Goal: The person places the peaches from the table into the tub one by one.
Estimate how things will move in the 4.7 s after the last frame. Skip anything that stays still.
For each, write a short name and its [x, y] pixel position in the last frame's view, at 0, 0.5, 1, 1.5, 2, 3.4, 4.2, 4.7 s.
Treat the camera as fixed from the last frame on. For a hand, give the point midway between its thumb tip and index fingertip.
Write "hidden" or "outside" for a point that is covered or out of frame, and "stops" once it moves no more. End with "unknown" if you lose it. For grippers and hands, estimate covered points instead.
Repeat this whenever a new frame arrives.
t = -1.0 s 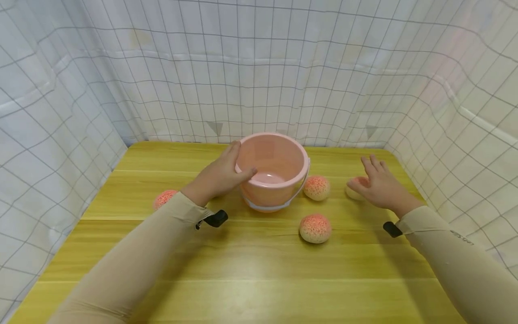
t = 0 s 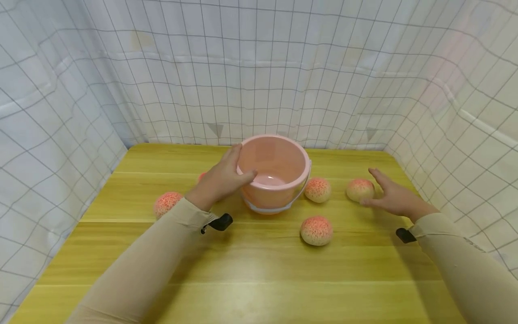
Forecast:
pink and yellow peach: [360, 190] [360, 190] [360, 190] [360, 191] [361, 190] [353, 169] [337, 153] [324, 148]
right hand: [355, 184] [352, 188] [350, 192] [348, 192] [348, 192] [340, 170] [324, 157] [310, 152]

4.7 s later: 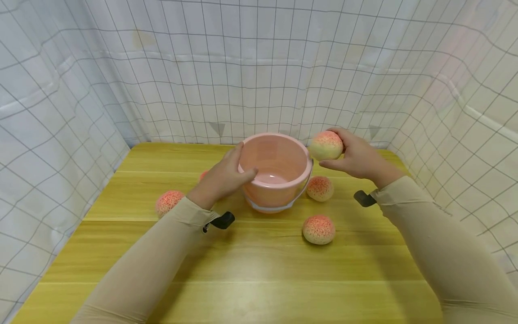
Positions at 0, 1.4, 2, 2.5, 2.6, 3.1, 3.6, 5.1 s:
pink and yellow peach: [325, 146] [292, 144] [283, 149] [282, 149] [282, 150] [283, 183] stops
right hand: [312, 150] [279, 150] [269, 154] [268, 154] [268, 154] [270, 148] [273, 147] [308, 163]

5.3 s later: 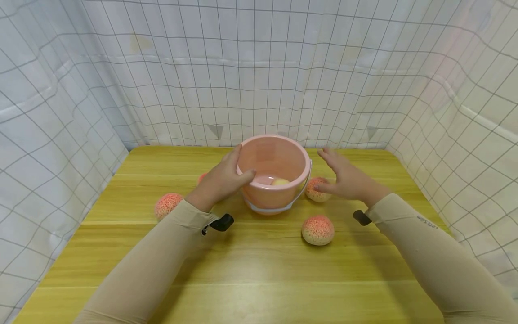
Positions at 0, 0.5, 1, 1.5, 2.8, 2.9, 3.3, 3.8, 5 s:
pink and yellow peach: [318, 190] [318, 190] [318, 190] [318, 190] [318, 189] [318, 189] [318, 189] [318, 187] [322, 170]
right hand: [307, 169] [310, 179] [310, 186] [310, 187] [307, 190] [307, 191] [307, 191] [306, 189] [308, 172]

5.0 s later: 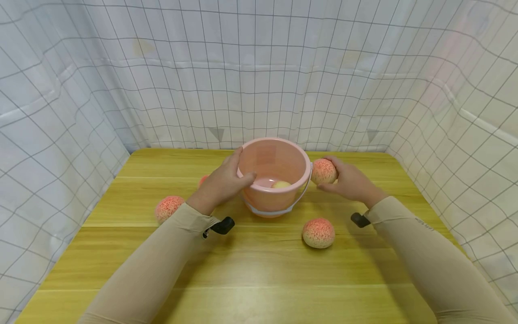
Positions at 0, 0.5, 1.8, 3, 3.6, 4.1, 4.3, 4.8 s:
pink and yellow peach: [323, 172] [328, 163] [324, 148] [301, 143] [291, 146] [286, 150] stops
right hand: [309, 174] [315, 164] [312, 148] [289, 145] [279, 149] [273, 152] stops

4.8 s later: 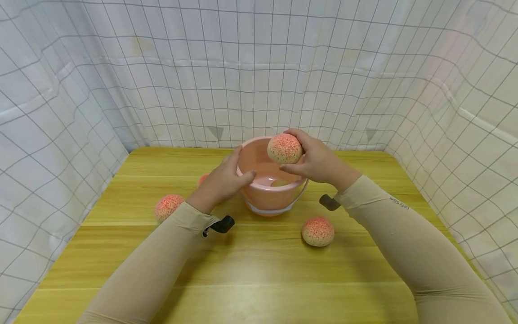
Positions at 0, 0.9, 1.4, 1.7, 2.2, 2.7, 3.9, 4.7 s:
pink and yellow peach: [284, 149] [284, 150] [284, 151] [259, 180] stops
right hand: [272, 153] [272, 152] [272, 153] [274, 150] [276, 150] [278, 151] [297, 172] [303, 209]

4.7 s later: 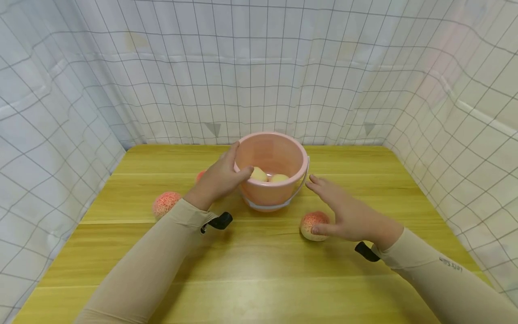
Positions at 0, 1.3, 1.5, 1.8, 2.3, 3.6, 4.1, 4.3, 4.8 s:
pink and yellow peach: [315, 226] [315, 226] [315, 226] [314, 226] [315, 226] [317, 216] [320, 206] [322, 203] [325, 192]
right hand: [300, 205] [302, 227] [303, 226] [305, 225] [306, 227] [307, 216] [310, 207] [311, 204] [313, 193]

